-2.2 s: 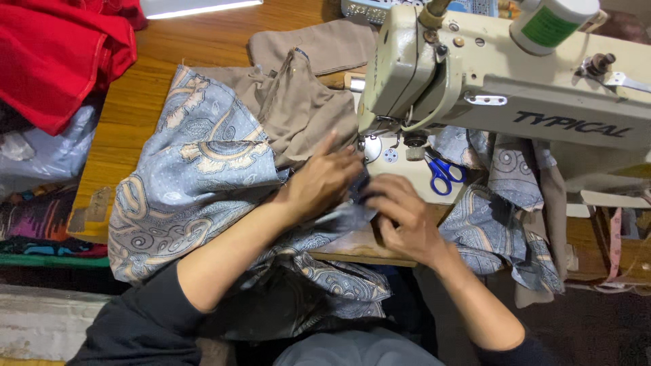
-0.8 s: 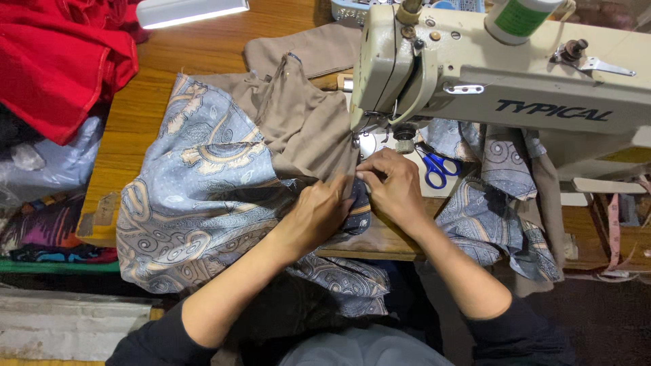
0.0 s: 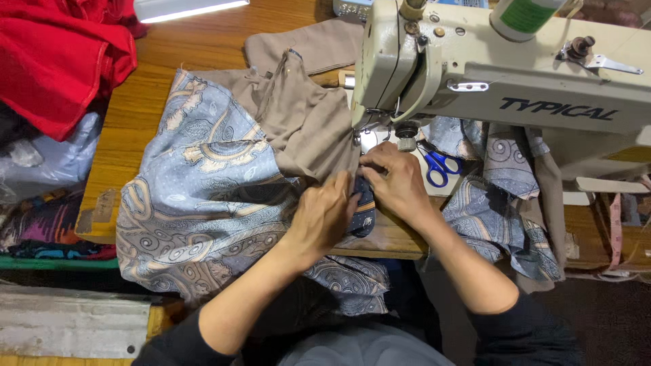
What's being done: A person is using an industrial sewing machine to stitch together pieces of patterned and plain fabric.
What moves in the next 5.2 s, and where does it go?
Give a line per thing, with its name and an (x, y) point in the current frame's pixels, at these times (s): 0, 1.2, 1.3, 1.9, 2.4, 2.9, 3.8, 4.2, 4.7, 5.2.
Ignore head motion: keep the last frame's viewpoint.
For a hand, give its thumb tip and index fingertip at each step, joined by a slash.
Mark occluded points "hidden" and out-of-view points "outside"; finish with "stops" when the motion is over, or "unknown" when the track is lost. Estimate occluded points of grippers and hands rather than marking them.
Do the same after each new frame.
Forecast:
left hand: (354, 195)/(348, 179) (345, 184)/(351, 181) (343, 186)/(351, 181) (357, 191)/(356, 192) (364, 198)/(362, 190) (356, 192)/(358, 187) (363, 190)/(361, 171) (361, 185)/(362, 164) (360, 182)/(360, 160) (360, 178)/(358, 158)
right hand: (365, 168)/(358, 164) (361, 162)/(356, 163) (361, 163)/(357, 162) (378, 180)/(364, 174) (385, 175)/(366, 168) (380, 180)/(362, 172) (378, 176)/(359, 160) (379, 177)/(360, 157) (380, 171)/(371, 162) (377, 177)/(364, 173)

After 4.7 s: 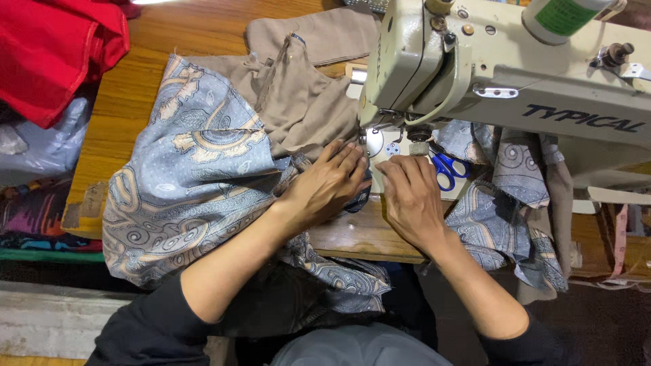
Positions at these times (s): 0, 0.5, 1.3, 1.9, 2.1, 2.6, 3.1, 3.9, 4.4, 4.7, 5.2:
blue paisley and taupe garment: (254, 159) (255, 160) (262, 176) (283, 197) (268, 184) (265, 191) (273, 193) (297, 196) (292, 188) (284, 180) (278, 178)
left hand: (364, 184)/(365, 160) (365, 179)/(363, 159) (341, 255)/(331, 259) (372, 275)/(362, 278) (355, 268)/(335, 233) (315, 214)/(295, 212) (332, 242)/(305, 226) (425, 327)/(405, 309) (358, 274)/(345, 231) (322, 292)/(320, 279) (378, 290)/(385, 232)
right hand: (387, 175)/(378, 164) (384, 181)/(370, 176) (367, 215)/(367, 212) (364, 266)/(368, 247) (372, 255)/(376, 255) (380, 258)/(382, 239) (387, 265)/(388, 269) (404, 238)/(394, 233) (410, 246)/(393, 239) (381, 253)/(365, 253) (378, 249)/(372, 249)

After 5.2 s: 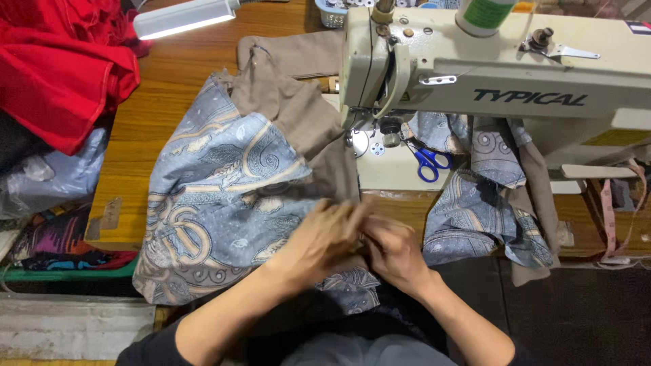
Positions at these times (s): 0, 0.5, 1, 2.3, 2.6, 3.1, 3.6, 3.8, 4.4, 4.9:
left hand: (367, 272)/(369, 218) (337, 251)/(341, 231) (341, 247)/(343, 226) (348, 195)/(339, 182) (340, 190)/(336, 179) (340, 186)/(345, 183) (353, 188)/(357, 182) (359, 188)/(357, 183) (345, 196)/(351, 187) (338, 202)/(348, 187)
right hand: (366, 235)/(360, 236) (363, 189)/(351, 179) (354, 188)/(352, 189) (353, 163)/(351, 163) (353, 162)/(351, 161) (362, 173)/(358, 172) (368, 177)/(356, 174) (370, 175)/(356, 174) (369, 173)/(350, 170) (364, 175)/(348, 170)

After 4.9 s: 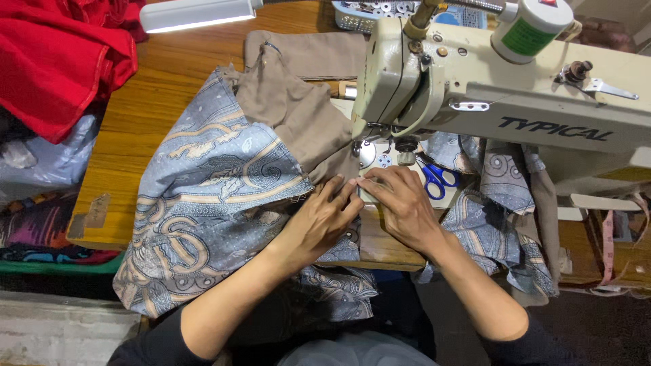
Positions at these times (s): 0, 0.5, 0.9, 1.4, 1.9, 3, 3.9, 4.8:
left hand: (344, 214)/(356, 200) (337, 212)/(360, 197) (337, 207)/(359, 193) (332, 198)/(362, 187) (341, 195)/(356, 177) (343, 195)/(342, 178) (347, 188)/(345, 193) (357, 201)/(364, 188)
right hand: (375, 190)/(358, 184) (377, 189)/(356, 181) (379, 188)/(361, 182) (379, 186)/(364, 183) (378, 187)/(362, 182) (354, 176)/(354, 171) (360, 168)/(356, 172) (384, 186)/(361, 178)

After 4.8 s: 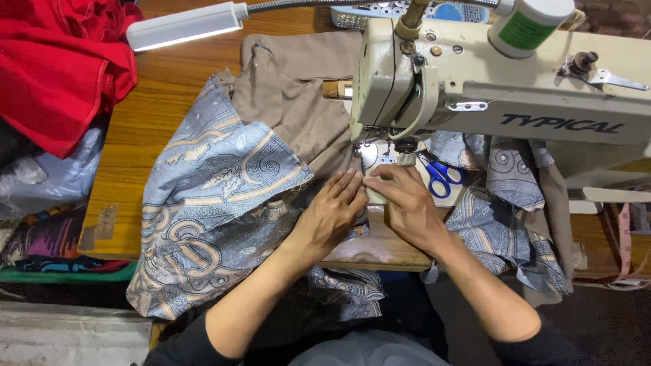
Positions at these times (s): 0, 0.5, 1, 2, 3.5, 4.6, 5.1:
blue paisley and taupe garment: (265, 177) (266, 175) (263, 175) (262, 173) (259, 168) (263, 212) (272, 207)
left hand: (359, 203)/(366, 190) (343, 209)/(365, 190) (349, 207)/(365, 188) (353, 194)/(367, 187) (356, 191)/(361, 185) (341, 273)/(342, 266) (363, 282)/(361, 274)
right hand: (386, 188)/(362, 181) (380, 189)/(360, 177) (377, 188)/(363, 180) (370, 210)/(359, 212) (384, 181)/(358, 163) (362, 244)/(358, 233) (367, 221)/(357, 215)

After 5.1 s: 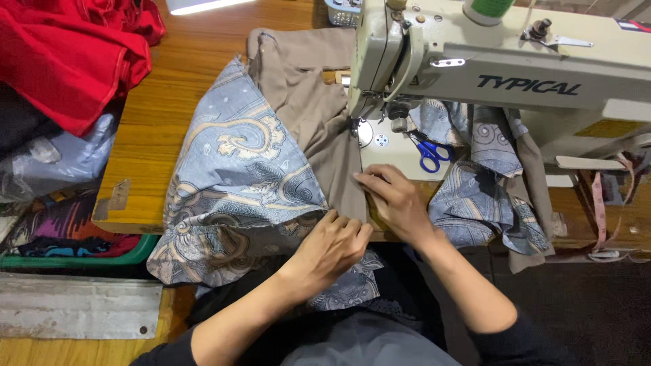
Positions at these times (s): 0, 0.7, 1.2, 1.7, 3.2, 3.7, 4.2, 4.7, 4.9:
blue paisley and taupe garment: (277, 175) (274, 170) (275, 171) (273, 172) (270, 161) (266, 159) stops
left hand: (361, 246)/(359, 238) (360, 220)/(352, 230) (361, 227)/(351, 228) (362, 231)/(360, 231) (352, 209)/(356, 178) (349, 207)/(354, 175) (348, 204)/(355, 171) (349, 198)/(355, 166) (349, 196)/(354, 166)
right hand: (363, 184)/(355, 178) (359, 164)/(356, 162) (358, 161)/(357, 162) (357, 161)/(357, 161) (373, 184)/(355, 167) (369, 184)/(351, 173) (366, 179)/(353, 172) (363, 174)/(355, 166) (362, 173)/(355, 165)

